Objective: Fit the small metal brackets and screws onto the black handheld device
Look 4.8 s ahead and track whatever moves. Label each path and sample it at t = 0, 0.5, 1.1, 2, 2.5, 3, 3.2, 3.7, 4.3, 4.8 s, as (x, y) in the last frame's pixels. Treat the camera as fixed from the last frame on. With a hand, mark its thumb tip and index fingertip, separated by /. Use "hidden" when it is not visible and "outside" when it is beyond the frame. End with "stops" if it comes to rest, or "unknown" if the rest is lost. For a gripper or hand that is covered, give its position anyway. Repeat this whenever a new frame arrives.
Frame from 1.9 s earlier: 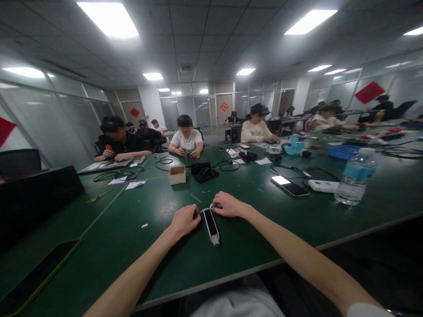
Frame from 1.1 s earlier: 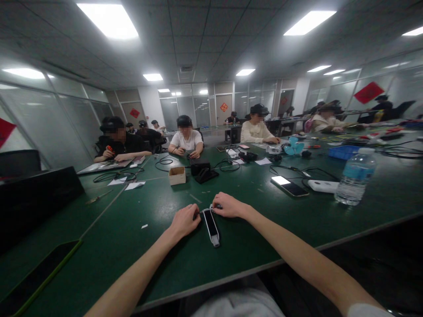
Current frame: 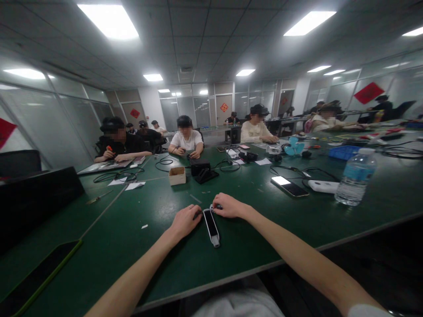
right hand: (214, 211)/(214, 210) (214, 211)/(214, 210) (229, 192)/(229, 193) (231, 204)/(230, 205) (230, 206)/(230, 206) (226, 203)/(227, 204) (218, 204)/(219, 203) (209, 210)/(206, 210) (211, 207)/(208, 206) (214, 210)/(215, 209)

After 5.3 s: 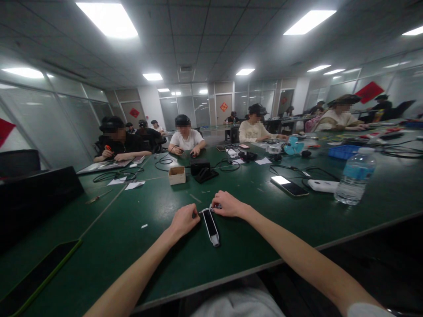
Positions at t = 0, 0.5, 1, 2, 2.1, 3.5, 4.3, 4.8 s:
right hand: (214, 210)/(214, 209) (214, 210)/(214, 210) (215, 210)/(214, 210) (214, 210)/(214, 208) (215, 208)/(214, 206) (235, 205)/(233, 203) (234, 206)/(239, 204) (234, 207)/(238, 204)

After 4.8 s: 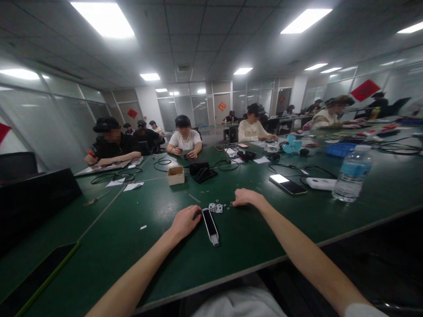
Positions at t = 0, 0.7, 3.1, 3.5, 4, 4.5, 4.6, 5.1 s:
right hand: (234, 206)/(238, 203) (234, 206)/(237, 203) (231, 201)/(232, 198) (218, 201)/(218, 202) (212, 206)/(212, 208) (212, 208)/(211, 209) stops

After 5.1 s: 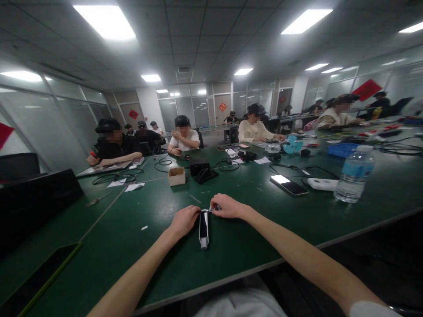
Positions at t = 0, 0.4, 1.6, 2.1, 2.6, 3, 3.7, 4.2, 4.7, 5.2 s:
right hand: (214, 211)/(213, 210) (213, 208)/(214, 206) (234, 205)/(234, 206) (230, 206)/(233, 206) (220, 207)/(216, 206) (215, 211)/(212, 211) (214, 213)/(211, 211) (212, 214)/(210, 211) (226, 200)/(225, 200) (233, 207)/(232, 208)

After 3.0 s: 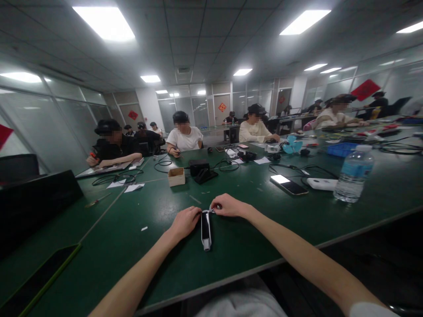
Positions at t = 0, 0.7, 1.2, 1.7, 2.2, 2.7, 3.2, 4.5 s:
right hand: (215, 211)/(212, 211) (214, 213)/(211, 212) (212, 214)/(210, 211) (226, 200)/(225, 200) (233, 207)/(232, 208) (234, 207)/(234, 207) (229, 200)/(229, 202) (216, 211)/(212, 211)

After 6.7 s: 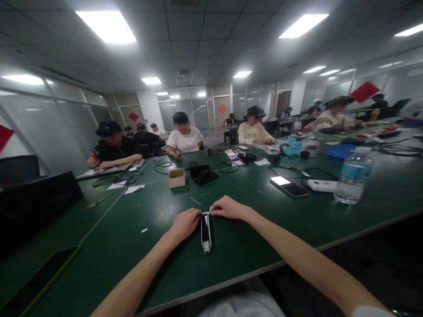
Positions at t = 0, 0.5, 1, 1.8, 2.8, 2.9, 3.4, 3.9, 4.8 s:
black handheld device with silver-white edges: (206, 232) (205, 232) (208, 229) (209, 232) (208, 232) (208, 231) (208, 232) (203, 235) (195, 237)
left hand: (199, 217)/(203, 215) (199, 217)/(203, 215) (200, 217)/(203, 216) (200, 218)/(202, 217) (199, 219)/(202, 217) (199, 218)/(202, 218) (198, 218)/(202, 216) (198, 218)/(205, 216) (202, 223)/(210, 223)
right hand: (212, 215)/(211, 214) (212, 214)/(210, 215) (210, 210)/(207, 210) (214, 213)/(212, 211) (212, 212)/(211, 212) (212, 213)/(211, 212) (211, 211)/(210, 211) (211, 214)/(210, 214) (213, 224)/(209, 226)

